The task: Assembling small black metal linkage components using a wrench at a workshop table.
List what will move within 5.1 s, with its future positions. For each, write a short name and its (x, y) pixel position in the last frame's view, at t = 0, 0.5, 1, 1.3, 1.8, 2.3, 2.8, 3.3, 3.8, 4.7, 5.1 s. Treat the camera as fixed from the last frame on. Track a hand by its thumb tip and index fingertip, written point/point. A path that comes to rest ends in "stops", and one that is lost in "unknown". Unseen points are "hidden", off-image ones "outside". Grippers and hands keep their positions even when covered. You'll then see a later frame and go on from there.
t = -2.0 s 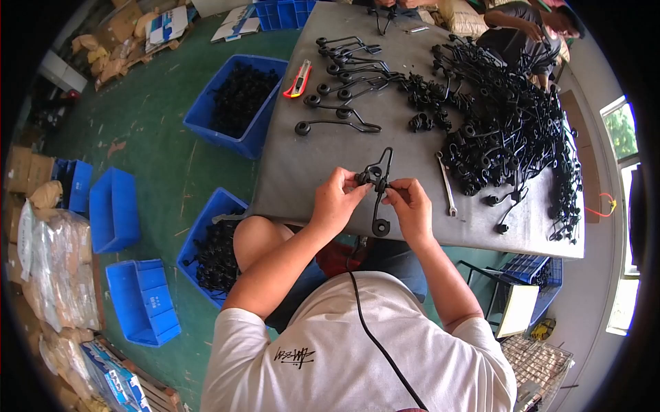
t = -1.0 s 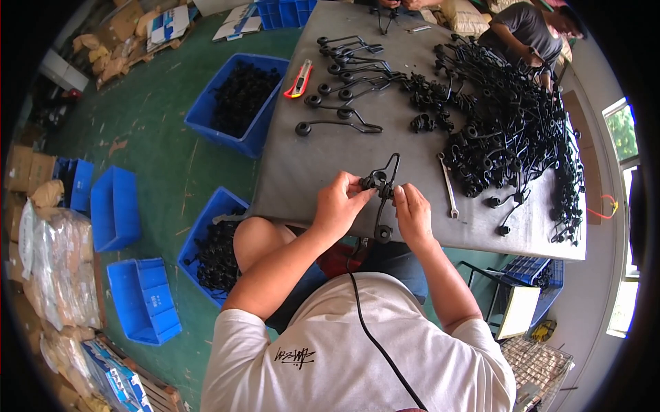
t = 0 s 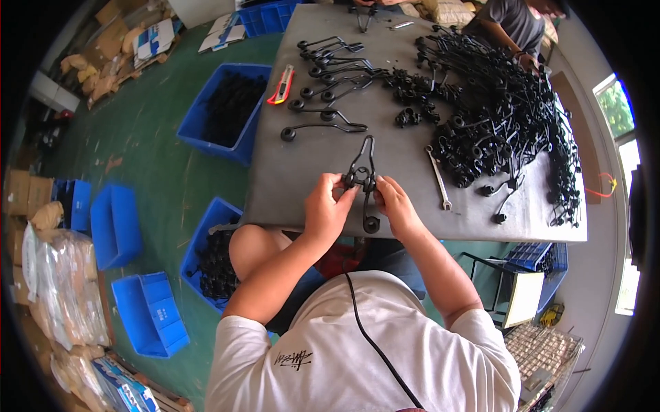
black wire linkage with clamp: (363, 181) (356, 175) (356, 177) (360, 176) (298, 175) hidden hidden hidden hidden hidden hidden
silver wrench: (438, 178) (427, 175) (400, 208) (395, 197) (406, 152) (401, 150) (401, 150) (414, 170) (437, 151) (438, 189) (438, 189)
black V-shaped wire linkage: (326, 124) (326, 124) (326, 124) (326, 124) (326, 124) (317, 126) (346, 178) (322, 176) (364, 170) (301, 176) (293, 157)
small black bolt clamp: (407, 117) (407, 117) (407, 117) (407, 117) (407, 117) (407, 117) (407, 117) (407, 117) (407, 117) (405, 118) (371, 164)
left hand: (357, 188)/(342, 179) (350, 181)/(334, 172) (350, 187)/(333, 170) (349, 188)/(338, 172) (284, 186)/(265, 173) (197, 247)/(177, 242) (341, 166)/(319, 148) (327, 165)/(334, 153) (372, 174)/(350, 174) (292, 141)/(273, 129) (333, 176)/(316, 145)
right hand: (380, 179)/(378, 191) (431, 180)/(436, 167) (387, 199)/(393, 195) (382, 193)/(389, 186) (403, 149)/(412, 148) (341, 134)/(339, 109) (396, 168)/(400, 147) (421, 191)/(423, 181) (424, 194)/(443, 165) (400, 123)/(411, 103) (374, 167)/(386, 149)

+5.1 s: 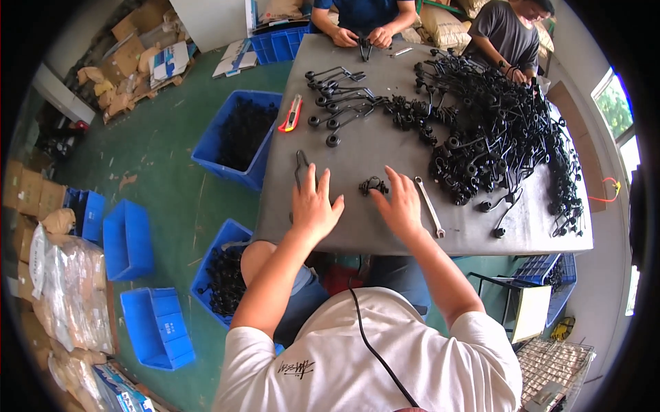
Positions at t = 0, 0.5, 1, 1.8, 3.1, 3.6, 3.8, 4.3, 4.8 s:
black V-shaped wire linkage: (302, 180) (303, 181) (303, 181) (303, 181) (303, 181) (314, 189) (341, 195) (361, 196) (361, 197)
small black bolt clamp: (373, 186) (385, 180) (384, 195) (378, 198) (374, 200) (375, 201) (386, 196) (362, 192) (357, 193)
left hand: (339, 198)/(323, 170) (376, 193)/(380, 166) (380, 201)/(379, 179) (373, 205)/(373, 187) (357, 198)/(353, 173) (311, 207)/(303, 201) (336, 215)/(328, 208) (350, 191)/(343, 189) (355, 204)/(349, 192)
right hand: (376, 190)/(387, 172) (392, 184)/(397, 185) (392, 189)/(395, 196) (393, 196)/(397, 193) (397, 203)/(401, 179) (383, 204)/(382, 187) (396, 199)/(396, 184) (374, 196)/(371, 179) (370, 193)/(369, 178)

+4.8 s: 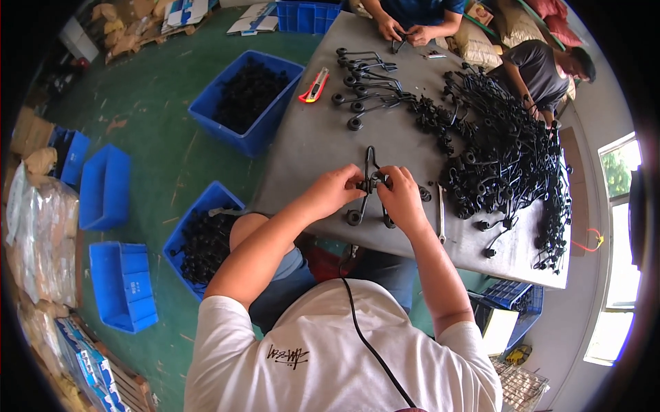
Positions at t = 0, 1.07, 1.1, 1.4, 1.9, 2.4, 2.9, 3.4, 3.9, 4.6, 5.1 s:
small black bolt clamp: (371, 183) (373, 183) (372, 182) (373, 181) (374, 182) (370, 180) (369, 182) (371, 179) (368, 178) (366, 169) (365, 174)
round black washer: (425, 195) (425, 195) (425, 195) (425, 195) (425, 195) (425, 195) (425, 195) (425, 195) (425, 195) (413, 187) (400, 187)
left hand: (362, 193)/(358, 179) (368, 196)/(371, 172) (368, 196)/(371, 172) (370, 196)/(373, 172) (367, 194)/(375, 169) (366, 193)/(374, 168) (367, 194)/(372, 169) (365, 188)/(362, 155) (358, 191)/(348, 176) (358, 175)/(345, 173) (358, 178)/(347, 178)
right hand: (380, 186)/(383, 170) (415, 195)/(420, 185) (417, 196)/(420, 187) (424, 183)/(426, 180) (391, 186)/(392, 180) (382, 181)/(383, 179) (373, 180)/(380, 180) (381, 175)/(372, 175) (375, 178)/(367, 184) (411, 190)/(414, 186) (407, 201)/(400, 190)

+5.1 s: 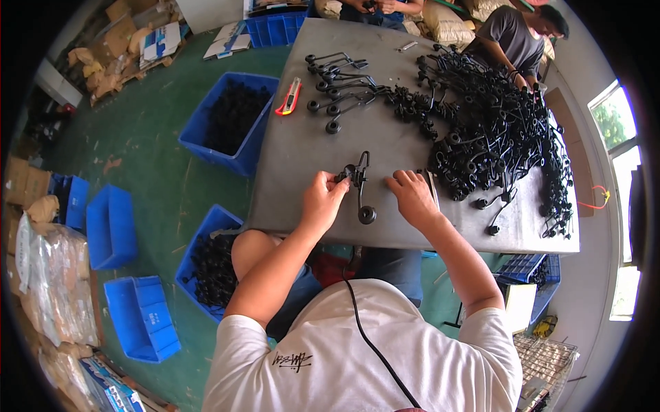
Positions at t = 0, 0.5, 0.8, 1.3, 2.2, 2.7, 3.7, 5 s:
silver wrench: (433, 193) (433, 193) (433, 193) (433, 193) (433, 193) (433, 193) (433, 193) (410, 198)
black V-shaped wire linkage: (358, 184) (363, 186) (366, 190) (360, 186) (366, 194) (367, 193) (366, 195) (363, 189)
small black bolt clamp: (352, 174) (356, 176) (360, 181) (354, 176) (360, 183) stops
round black washer: (391, 181) (387, 180) (373, 183) hidden hidden hidden hidden hidden
small black nut: (420, 172) (420, 172) (420, 172) (420, 172) (374, 190) (377, 188) hidden hidden
left hand: (347, 180)/(337, 181) (352, 181)/(344, 185) (353, 185)/(347, 189) (348, 182)/(342, 184) (356, 190)/(345, 189) (356, 189)/(345, 189) (358, 196)/(346, 190) (352, 199)/(341, 183)
right hand: (401, 193)/(392, 184) (389, 188)/(392, 172) (372, 194)/(375, 179) (423, 180)/(428, 170) (378, 191)/(379, 188) (386, 180)/(382, 190) (375, 187)/(379, 195) (393, 198)/(399, 195)

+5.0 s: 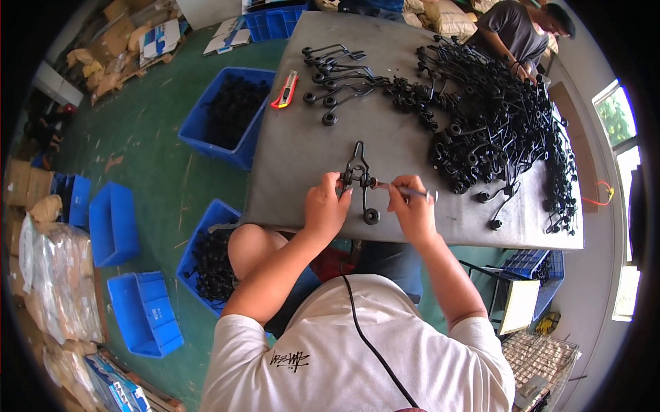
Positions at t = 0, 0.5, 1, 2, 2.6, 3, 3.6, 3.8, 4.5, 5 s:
silver wrench: (405, 190) (392, 153) (408, 192) stops
black V-shaped wire linkage: (360, 181) (358, 178) (172, 239) hidden hidden hidden hidden hidden hidden hidden
black V-shaped wire linkage: (346, 100) (346, 100) (346, 100) (345, 100) (357, 195) (333, 188) (311, 172) stops
small black bolt clamp: (358, 176) (354, 173) (172, 235) hidden hidden hidden hidden hidden hidden hidden
small black bolt clamp: hidden hidden hidden hidden (405, 100) (390, 113) (386, 174) (387, 175) (390, 177) (395, 174)
left hand: (349, 191)/(337, 176) (347, 188)/(335, 175) (178, 247)/(168, 248) (209, 222)/(194, 212) (361, 207)/(355, 176) (347, 190)/(330, 157) (383, 177)/(381, 171) (382, 172)/(378, 172) (381, 176)/(379, 171) (386, 173)/(385, 167)
right hand: (390, 190)/(396, 187) (389, 142)/(389, 150) (349, 118)/(356, 113) (353, 84)/(348, 84) (406, 111)/(408, 102) (392, 115)/(397, 120) (426, 160)/(428, 153) (394, 166)/(395, 165) (399, 174)/(400, 172) (409, 172)/(408, 174)

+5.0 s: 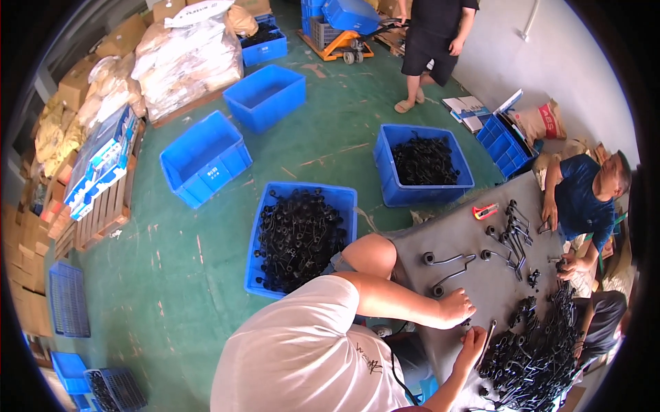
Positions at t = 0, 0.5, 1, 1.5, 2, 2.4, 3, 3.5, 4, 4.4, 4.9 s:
black V-shaped wire linkage: (449, 268) (449, 268) (446, 267) (450, 280) (454, 297) stops
small black bolt clamp: (465, 322) (465, 322) (459, 321) (456, 315) (464, 297) (462, 295) (461, 294) stops
small black clamp plate: hidden hidden hidden hidden hidden hidden hidden (477, 328) (477, 328) (479, 320) (471, 308)
left hand: (463, 316)/(466, 312) (462, 315)/(463, 311) (457, 282)/(467, 265) (441, 279)/(445, 267) (451, 284)/(455, 271) (452, 297)/(457, 284) (451, 297)/(463, 287) (449, 296)/(460, 286) (449, 300)/(466, 291) stops
right hand: (472, 330)/(470, 330) (462, 330)/(472, 320) (461, 325)/(473, 319) (458, 325)/(467, 316) (464, 306)/(475, 294) (463, 307)/(475, 295) (466, 304)/(473, 293) (461, 304)/(470, 295) (455, 313)/(467, 299) (470, 323)/(475, 322) (468, 312)/(469, 308)

